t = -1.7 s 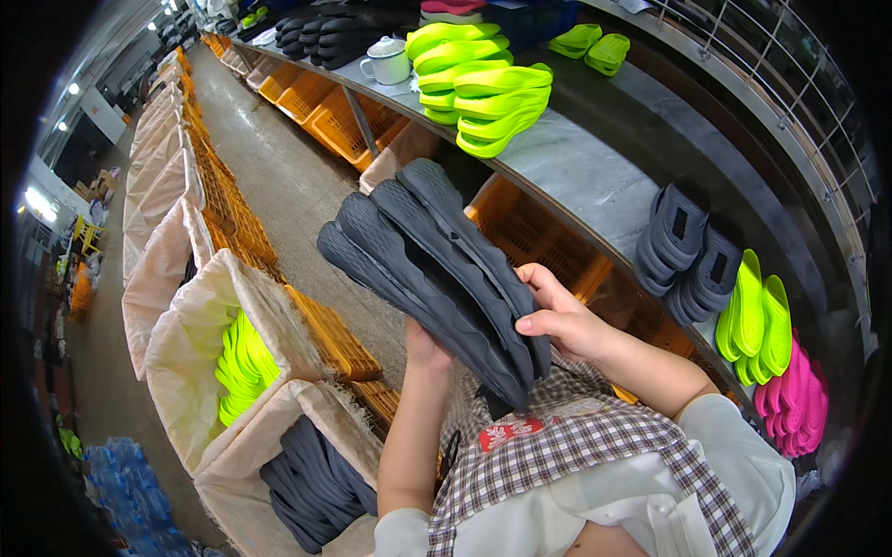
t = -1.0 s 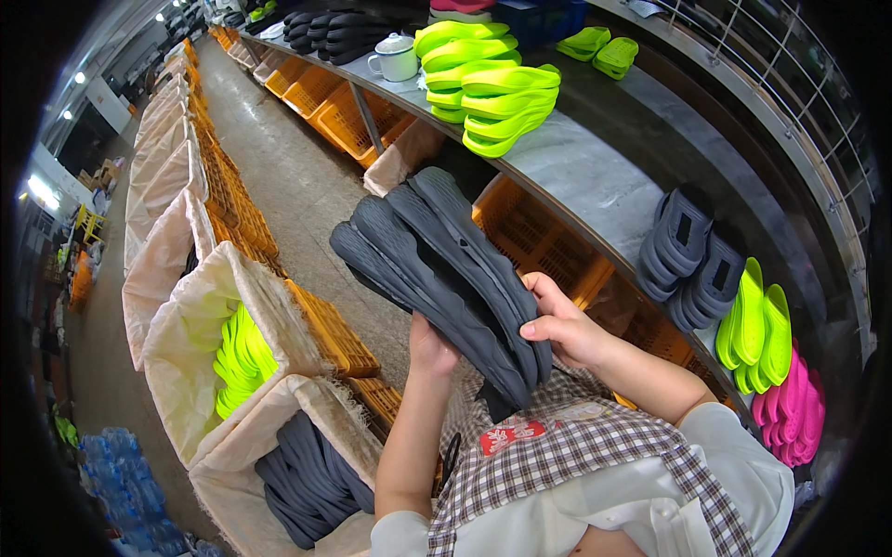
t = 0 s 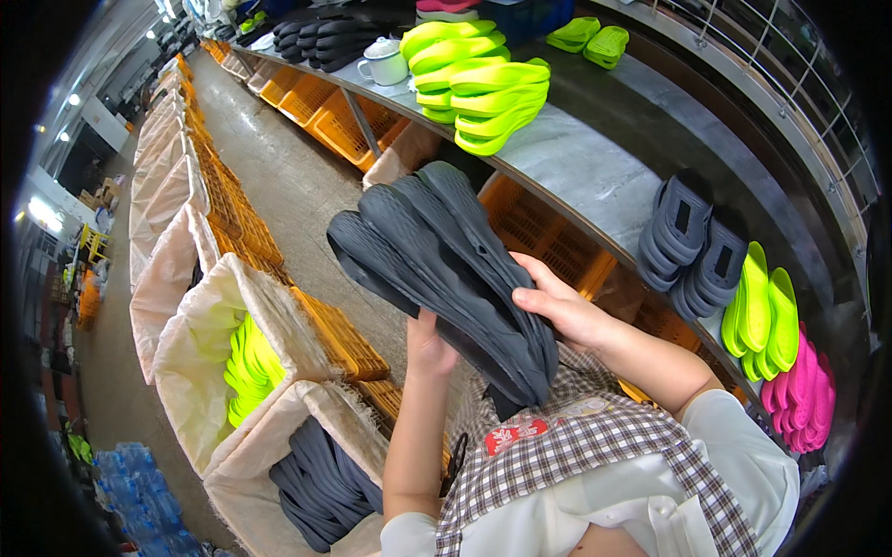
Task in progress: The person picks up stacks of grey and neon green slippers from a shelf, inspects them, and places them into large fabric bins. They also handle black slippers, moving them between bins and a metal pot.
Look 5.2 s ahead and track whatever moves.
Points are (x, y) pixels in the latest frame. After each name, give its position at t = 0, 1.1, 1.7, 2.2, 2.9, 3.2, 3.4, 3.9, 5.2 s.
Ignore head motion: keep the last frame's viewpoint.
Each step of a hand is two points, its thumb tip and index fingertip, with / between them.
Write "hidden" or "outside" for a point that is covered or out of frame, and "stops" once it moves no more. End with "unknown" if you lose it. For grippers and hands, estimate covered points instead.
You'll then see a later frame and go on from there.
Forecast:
stack of dark grey slipper soles: (446, 278) (421, 281) (452, 298) (451, 299) (447, 304) (448, 299) (459, 295) (385, 308) (608, 173)
left hand: (426, 302)/(443, 271) (416, 290)/(419, 265) (423, 300)/(432, 277) (417, 305)/(432, 287) (420, 305)/(443, 288) (431, 302)/(442, 284) (445, 296)/(451, 277) (380, 304)/(430, 270) (396, 334)/(397, 323)
right hand: (516, 289)/(499, 260) (499, 287)/(488, 230) (510, 275)/(493, 275) (507, 307)/(496, 286) (506, 331)/(496, 299) (498, 334)/(495, 285) (507, 333)/(511, 258) (589, 174)/(567, 175) (633, 177)/(626, 180)

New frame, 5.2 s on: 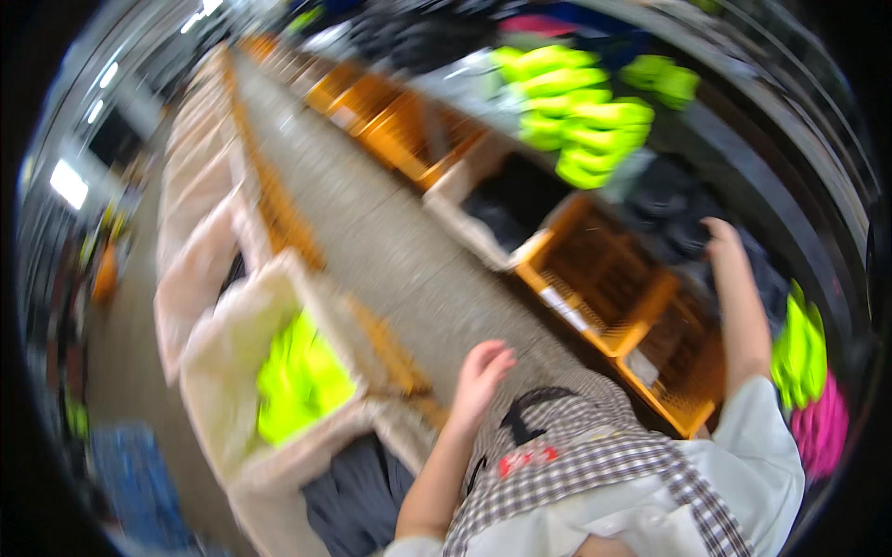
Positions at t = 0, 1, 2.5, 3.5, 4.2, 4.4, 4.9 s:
tall stack of neon green soles: (546, 91) (558, 101) (239, 344) (296, 364) hidden hidden hidden
small stack of neon green soles: (677, 86) (677, 86) (677, 86) (677, 86) (677, 86) (677, 86) (658, 78)
left hand: (502, 353)/(499, 342) (516, 151)/(530, 165) (241, 370)/(224, 384) (292, 400)/(273, 396) (289, 209)/(260, 200) (325, 176)/(297, 163) (404, 207)/(384, 176)
right hand: (701, 215)/(694, 217) (568, 56)/(576, 74) (261, 327)/(241, 302) (296, 392)/(294, 391) (650, 67)/(644, 72) (695, 111)/(696, 111) (694, 116)/(694, 125)

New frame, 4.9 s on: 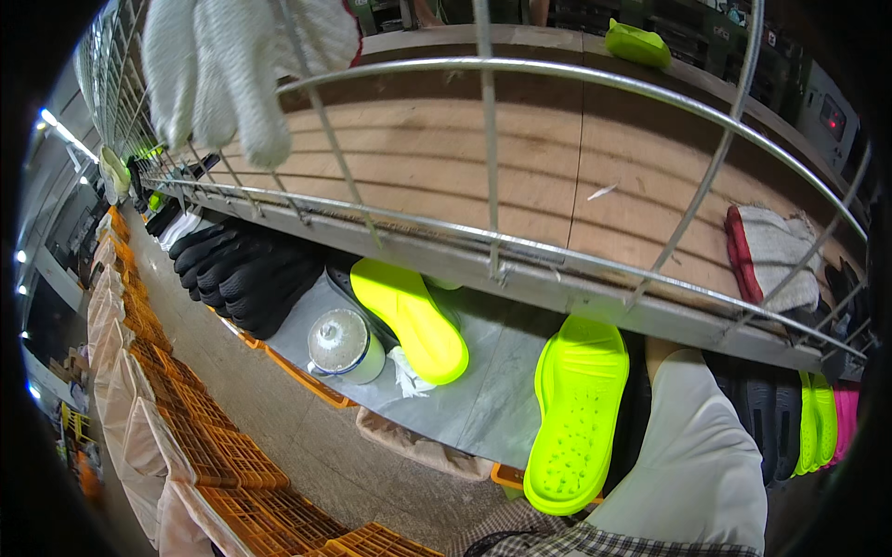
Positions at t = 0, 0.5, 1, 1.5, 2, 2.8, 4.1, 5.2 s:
small stack of neon green soles: (597, 242) (574, 318) (509, 460) (314, 546) outside outside outside outside
left hand: outside/(317, 556) outside/(336, 541) outside/(358, 540) outside/(305, 540) outside/(320, 549) outside/(319, 554) outside outside
right hand: (644, 220)/(641, 226) (682, 224)/(654, 227) (624, 547)/(571, 516) outside outside outside outside outside

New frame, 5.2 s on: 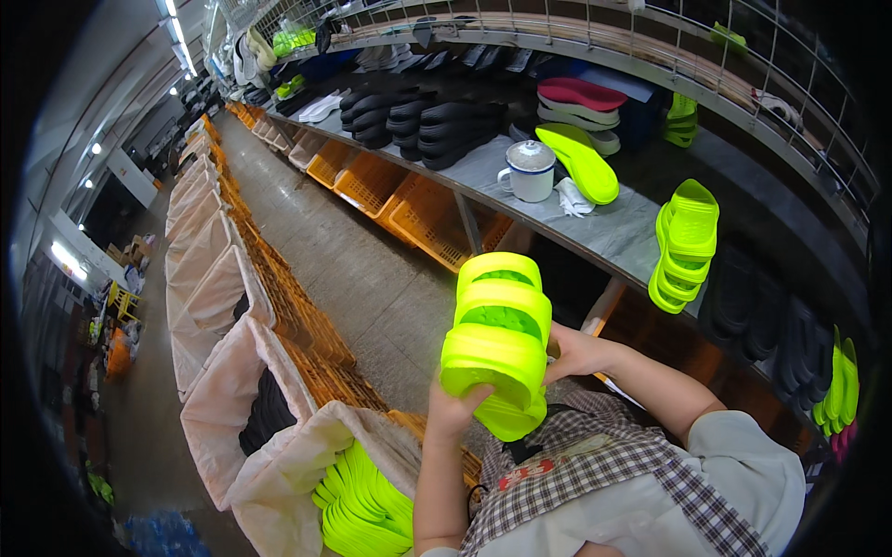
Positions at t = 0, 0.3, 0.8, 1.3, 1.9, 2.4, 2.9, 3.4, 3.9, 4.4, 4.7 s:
small stack of neon green soles: (498, 344) (501, 358) (488, 357) (484, 355) (475, 355) (469, 364) (472, 372) (479, 371) (496, 362) (486, 371) (485, 371)
left hand: (493, 384)/(476, 342) (474, 352)/(462, 321) (462, 362)/(428, 337) (471, 368)/(415, 343) (477, 388)/(427, 350) (470, 379)/(437, 356) (487, 388)/(450, 366) (484, 381)/(456, 357) (417, 389)/(448, 348) (429, 374)/(464, 340) (433, 371)/(463, 338)
right hand: (536, 387)/(506, 319) (524, 353)/(509, 296) (538, 337)/(517, 315) (545, 335)/(524, 320) (546, 367)/(529, 335) (545, 390)/(533, 351) (551, 403)/(543, 360) (555, 400)/(541, 350) (588, 313)/(547, 307) (563, 341)/(524, 343) (550, 352)/(520, 329)

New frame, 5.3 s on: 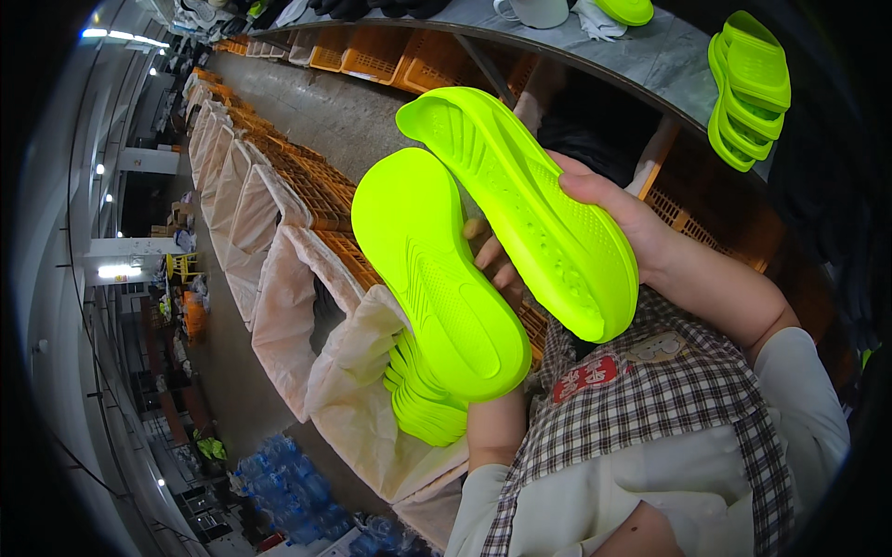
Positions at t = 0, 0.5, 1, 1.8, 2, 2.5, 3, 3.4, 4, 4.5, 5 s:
stack of neon green soles: (753, 84) (753, 84) (753, 84) (753, 84) (753, 84) (753, 84) (753, 84) (753, 84) (753, 84) (750, 75) (783, 61)
small stack of neon green soles: (491, 244) (458, 261) (466, 241) (473, 234) (476, 232) (490, 235) (481, 228) (494, 220) (505, 227) (495, 246) (494, 238)
left hand: (438, 245)/(469, 199) (455, 258)/(482, 212) (455, 235)/(477, 190) (401, 274)/(416, 221) (398, 273)/(419, 218) (421, 246)/(455, 201) (404, 256)/(441, 197) (430, 247)/(457, 192) (479, 226)/(510, 174) (485, 239)/(501, 194) (491, 233)/(499, 187)
right hand: (562, 175)/(504, 157) (500, 287)/(465, 243) (498, 296)/(493, 182) (647, 160)/(565, 148) (644, 162)/(561, 153) (594, 200)/(531, 172) (624, 181)/(552, 180) (592, 222)/(540, 174) (798, 99)/(796, 115) (769, 71)/(763, 97) (816, 106)/(795, 95)

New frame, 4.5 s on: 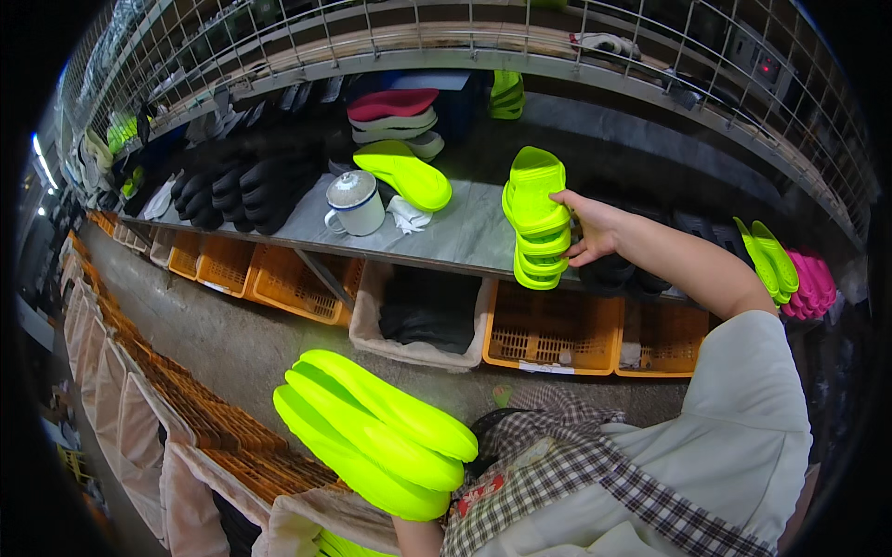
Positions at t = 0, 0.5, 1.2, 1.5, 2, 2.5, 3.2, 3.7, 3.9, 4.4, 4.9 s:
stack of neon green soles: (538, 206) (560, 179) (370, 391) (374, 446) (427, 457) (429, 496) outside outside outside hidden hidden
small stack of neon green soles: (374, 434) (371, 429) (356, 480) (383, 520) (464, 479) (472, 500) outside outside outside hidden hidden
right hand: (552, 194)/(555, 215) (595, 196)/(579, 197) (479, 432)/(433, 350) (389, 422)/(378, 417) (411, 466)/(422, 476) (377, 518)/(402, 518) (437, 479)/(437, 474) (438, 474)/(441, 468) (427, 488)/(429, 481) (475, 131)/(478, 127) (510, 117)/(517, 120)

